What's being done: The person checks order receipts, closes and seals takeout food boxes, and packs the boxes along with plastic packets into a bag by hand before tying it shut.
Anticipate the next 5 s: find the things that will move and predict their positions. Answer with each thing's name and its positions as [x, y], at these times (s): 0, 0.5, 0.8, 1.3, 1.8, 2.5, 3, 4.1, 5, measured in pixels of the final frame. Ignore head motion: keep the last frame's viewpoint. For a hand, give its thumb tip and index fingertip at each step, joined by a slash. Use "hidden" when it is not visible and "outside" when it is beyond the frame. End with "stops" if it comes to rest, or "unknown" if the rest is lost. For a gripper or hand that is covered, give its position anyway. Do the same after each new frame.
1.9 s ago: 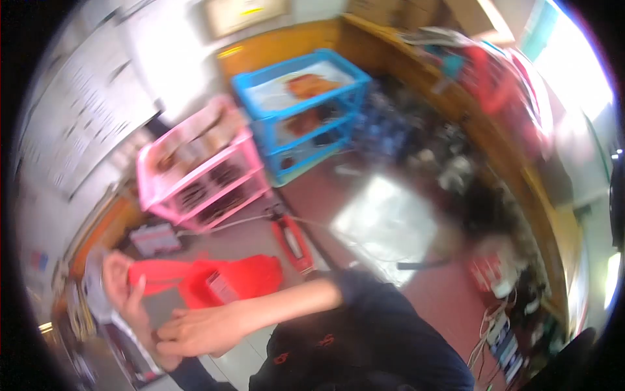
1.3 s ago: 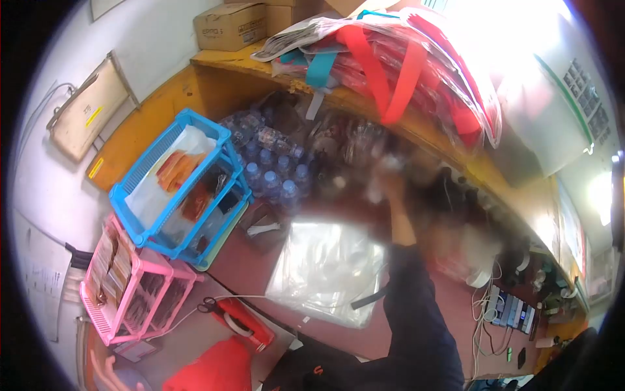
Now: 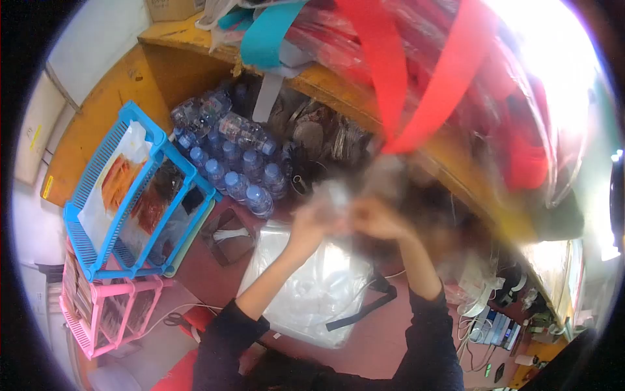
red tote bag: [181, 373] [181, 373] [181, 373] [181, 373] [181, 373] [181, 373] [181, 373] [181, 373] [199, 389]
small clear plastic packet: [334, 200] [291, 253] [277, 265] [258, 277] [217, 275] [268, 272] [244, 264] [198, 370] outside
clear plastic packet with dark contents: hidden hidden hidden hidden hidden hidden hidden [295, 283] outside
left hand: [341, 219]/[339, 204] [295, 255]/[293, 254] [278, 263]/[275, 261] [260, 278]/[257, 274] [226, 291]/[223, 280] [275, 289]/[273, 272] [250, 284]/[245, 273] [203, 367]/[203, 363] outside
right hand: [348, 223]/[344, 217] [383, 147]/[386, 144] [380, 142]/[383, 138] [378, 141]/[381, 137] [374, 138]/[378, 134] [375, 133]/[379, 128] [379, 135]/[385, 130] [279, 304]/[275, 277] outside

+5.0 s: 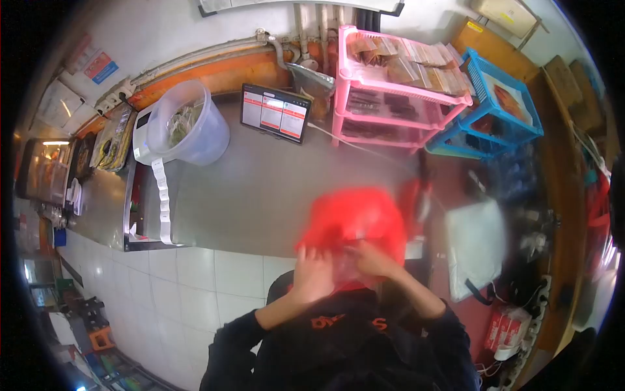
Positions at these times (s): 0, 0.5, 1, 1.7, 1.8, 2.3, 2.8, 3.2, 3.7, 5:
red tote bag: [353, 230] [365, 235] [366, 231] [364, 231] [366, 231] [366, 227] [368, 224] [382, 242] [383, 225] [376, 208]
clear plastic packet with dark contents: [355, 250] [372, 249] [379, 251] [381, 232] [371, 250] hidden hidden hidden hidden hidden
left hand: [327, 274]/[326, 256] [322, 285]/[322, 284] [332, 290]/[339, 280] [340, 290]/[337, 280] [346, 283]/[345, 274] [342, 287]/[344, 280] [353, 261]/[368, 244] [381, 246]/[395, 232] [352, 242]/[356, 241] [385, 191]/[406, 168]
right hand: [348, 261]/[342, 257] [381, 253]/[377, 249] [399, 258]/[396, 256] [394, 246]/[387, 242] [387, 259]/[383, 253] [362, 244]/[363, 240] [375, 283]/[365, 265] [412, 298]/[397, 282] [439, 233]/[432, 219] [362, 216]/[359, 205]

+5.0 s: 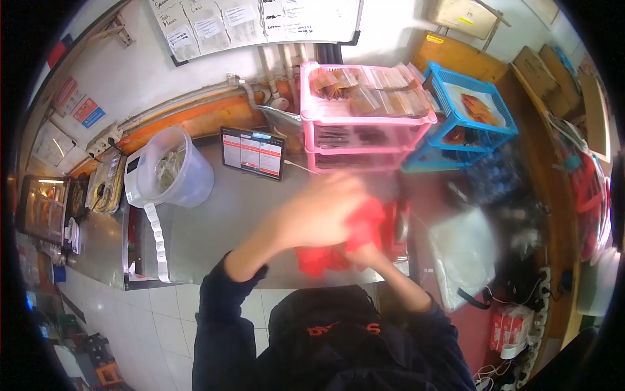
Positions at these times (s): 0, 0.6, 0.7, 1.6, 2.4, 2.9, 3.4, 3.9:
red tote bag: [350, 238] [326, 253] [323, 251] [350, 225] [345, 218] [350, 220] [373, 225] [356, 228]
white twist tie: hidden hidden hidden hidden [463, 193] [414, 211] hidden hidden
left hand: [344, 228]/[362, 204] [349, 255]/[345, 219] [350, 250]/[345, 219] [333, 212]/[335, 217] [336, 212]/[335, 209] [344, 211]/[343, 201] [338, 222]/[342, 213] [338, 233]/[331, 220]
right hand: [336, 247]/[333, 237] [338, 238]/[327, 221] [336, 234]/[323, 220] [466, 183]/[467, 181] [474, 189]/[473, 189] [414, 217]/[409, 215] [337, 240]/[337, 228] [341, 236]/[343, 228]

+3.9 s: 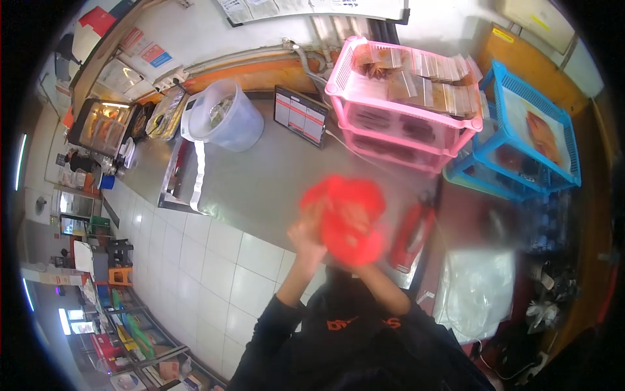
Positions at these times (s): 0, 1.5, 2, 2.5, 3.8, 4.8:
red tote bag: [348, 217] [329, 209] [329, 212] [329, 212] [329, 212] [327, 204]
left hand: [328, 214]/[324, 200] [320, 212]/[306, 202] [319, 211]/[322, 206] [326, 208]/[325, 206] [330, 207]/[327, 200] [330, 211]/[328, 208]
right hand: [330, 219]/[334, 212] [335, 223]/[338, 220] [340, 209]/[337, 205] [339, 211]/[336, 206] [339, 205]/[338, 202] [339, 188]/[334, 188]

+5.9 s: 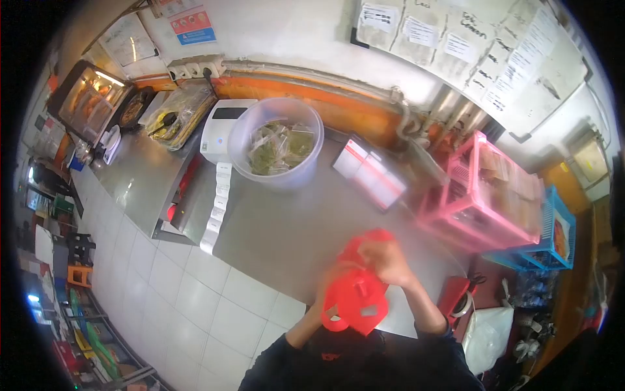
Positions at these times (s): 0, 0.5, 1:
red tote bag: [359, 283] [311, 257] [321, 256]
left hand: [358, 288]/[356, 281] [301, 272]/[304, 274] [317, 284]/[325, 271]
right hand: [373, 261]/[364, 259] [365, 205]/[362, 197] [359, 185]/[358, 157]

